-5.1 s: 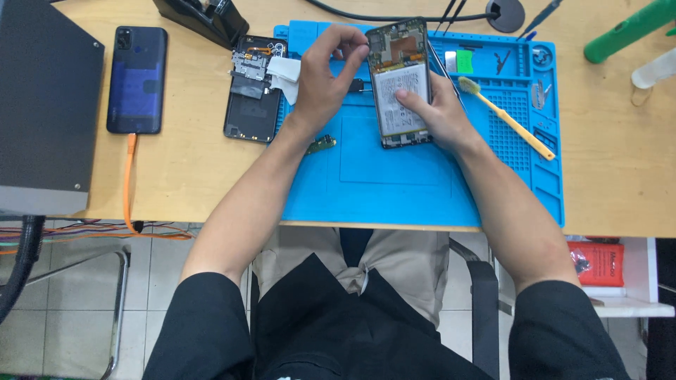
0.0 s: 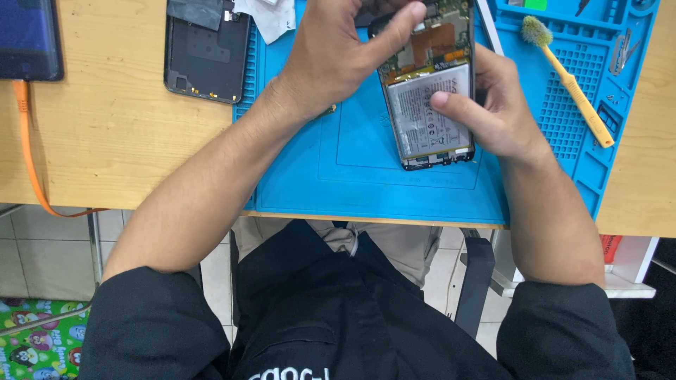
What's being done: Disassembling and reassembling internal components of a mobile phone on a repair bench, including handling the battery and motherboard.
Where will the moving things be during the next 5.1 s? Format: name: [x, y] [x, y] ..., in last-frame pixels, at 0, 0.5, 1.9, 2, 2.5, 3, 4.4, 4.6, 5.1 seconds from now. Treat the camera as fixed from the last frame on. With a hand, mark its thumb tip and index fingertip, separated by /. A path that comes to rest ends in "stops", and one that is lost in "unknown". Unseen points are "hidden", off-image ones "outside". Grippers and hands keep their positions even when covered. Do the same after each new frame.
opened phone with exposed battery: [427, 80] [441, 116] [442, 108] [442, 108] [429, 76] [468, 48] [461, 26] stops
left hand: [421, 21]/[430, 3] [448, 68]/[462, 49] [451, 69]/[459, 35] [449, 64]/[453, 46] [419, 32]/[428, 6] [403, 24]/outside [405, 8]/outside [403, 5]/outside [414, 15]/outside
right hand: [435, 98]/[425, 64] [445, 86]/[455, 94] [437, 86]/[439, 72] [434, 92]/[435, 76] [409, 138]/[384, 102] [441, 82]/[460, 20] [470, 28]/outside [464, 22]/outside [459, 20]/outside

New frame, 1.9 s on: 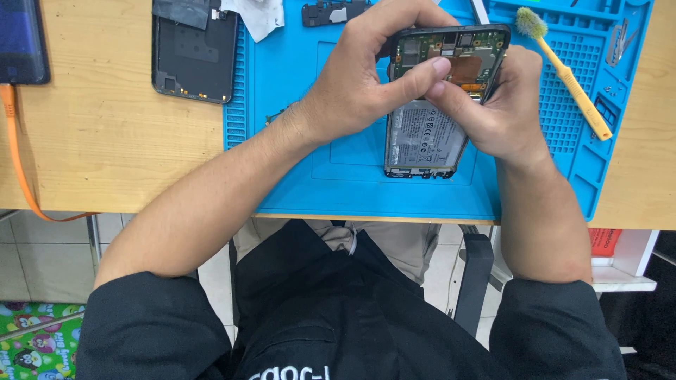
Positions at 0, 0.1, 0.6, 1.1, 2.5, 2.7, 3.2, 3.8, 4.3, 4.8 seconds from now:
opened phone with exposed battery: [435, 102] [434, 103] [420, 71] [459, 40] [454, 18] stops
left hand: [442, 62]/[450, 27] [440, 57]/[443, 39] [407, 25]/outside [391, 17]/outside [395, 1]/outside outside [404, 8]/outside [422, 40]/outside [423, 37]/outside [423, 37]/outside
right hand: [430, 81]/[432, 66] [427, 86]/[428, 70] [402, 134]/[376, 98] [433, 76]/[451, 12] [463, 20]/outside [457, 14]/outside [452, 12]/outside [444, 26]/outside stops

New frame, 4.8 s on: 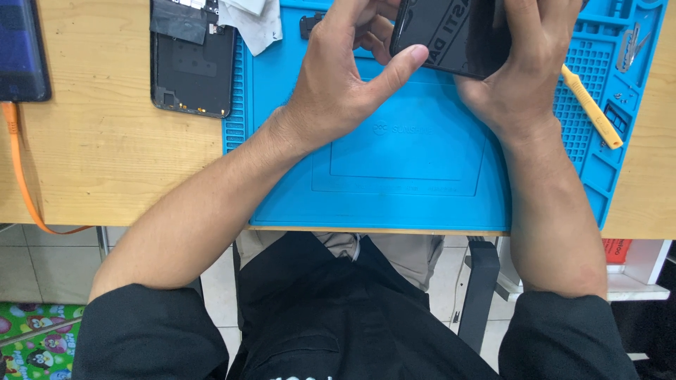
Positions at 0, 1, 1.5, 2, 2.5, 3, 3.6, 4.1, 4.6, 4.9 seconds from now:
opened phone with exposed battery: [452, 34] [480, 36] [440, 71] [422, 75] [440, 82] [423, 178] outside outside outside outside
left hand: [421, 51]/outside [435, 121]/[433, 6] [424, 53]/outside [417, 48]/outside [427, 83]/[429, 16] [419, 184]/[411, 151] outside outside outside outside
right hand: [442, 33]/outside [485, 32]/outside [427, 96]/[413, 64] [450, 94]/[424, 60] [499, 66]/[482, 37] [473, 164]/[461, 121] outside outside outside outside

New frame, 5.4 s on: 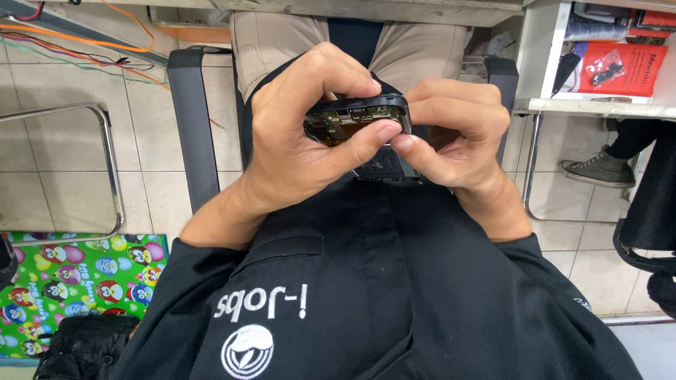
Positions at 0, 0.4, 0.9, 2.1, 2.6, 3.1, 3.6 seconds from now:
opened phone with exposed battery: [364, 127] [365, 131] [362, 141] [376, 143] [371, 139] [369, 128] [375, 12]
left hand: [398, 122]/[369, 92] [404, 132]/[379, 102] [396, 137]/[376, 117] [391, 138]/[382, 121] [389, 132]/[378, 119] [388, 123]/[391, 100] outside
right hand: [395, 135]/[396, 126] [400, 142]/[391, 124] [397, 150]/[388, 131] [387, 148]/[380, 124] [385, 143]/[379, 122] [393, 133]/[389, 119] [416, 27]/[411, 7]

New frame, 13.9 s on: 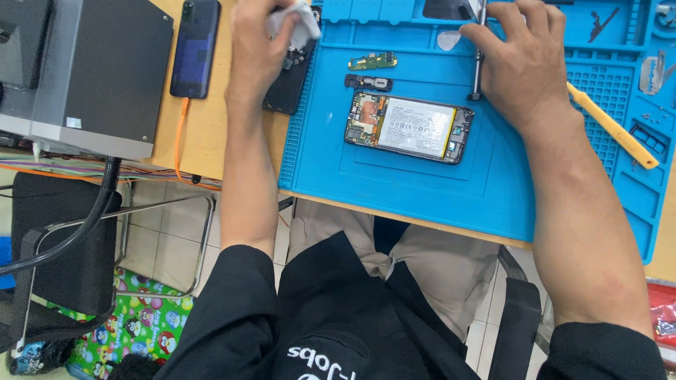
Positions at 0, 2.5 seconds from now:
opened phone with exposed battery: [408, 128] [422, 126]
left hand: [293, 13]/[287, 4] [383, 88]/[381, 84]
right hand: [481, 39]/[466, 26] [405, 147]/[402, 83]

